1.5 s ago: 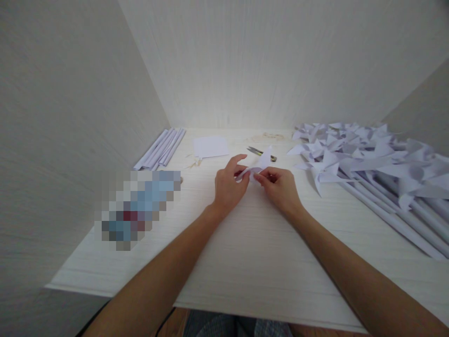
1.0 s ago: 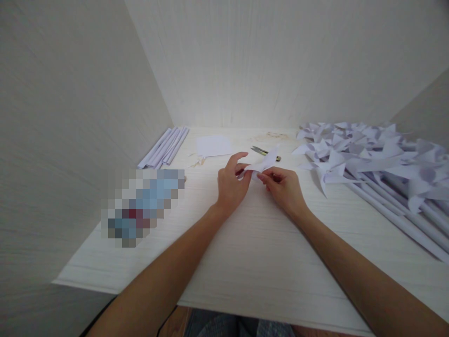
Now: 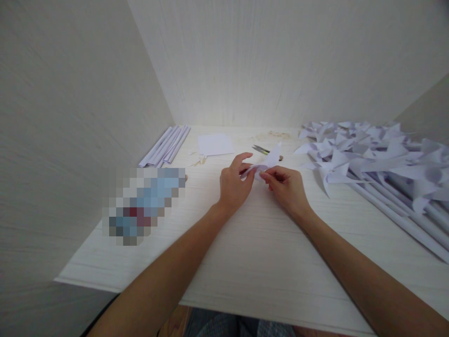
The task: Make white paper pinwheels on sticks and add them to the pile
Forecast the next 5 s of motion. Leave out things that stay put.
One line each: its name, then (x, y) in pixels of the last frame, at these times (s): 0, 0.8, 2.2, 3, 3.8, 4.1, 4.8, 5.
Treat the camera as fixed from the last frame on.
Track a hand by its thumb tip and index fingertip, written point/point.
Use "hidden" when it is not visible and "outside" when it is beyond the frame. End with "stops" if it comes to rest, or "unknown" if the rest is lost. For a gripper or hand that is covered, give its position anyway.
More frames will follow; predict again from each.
left hand: (254, 169)/(253, 156) (255, 169)/(250, 154) (256, 169)/(251, 152) (255, 173)/(256, 157) (260, 171)/(268, 167) (260, 171)/(266, 164) stops

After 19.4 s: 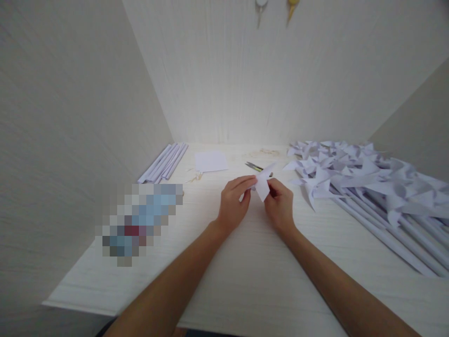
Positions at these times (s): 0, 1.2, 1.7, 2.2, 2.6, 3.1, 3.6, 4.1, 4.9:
right hand: (262, 188)/(257, 190) (263, 187)/(261, 195) (262, 188)/(261, 195) (260, 187)/(261, 195) (261, 188)/(259, 194) (261, 190)/(259, 195) (257, 187)/(264, 198) stops

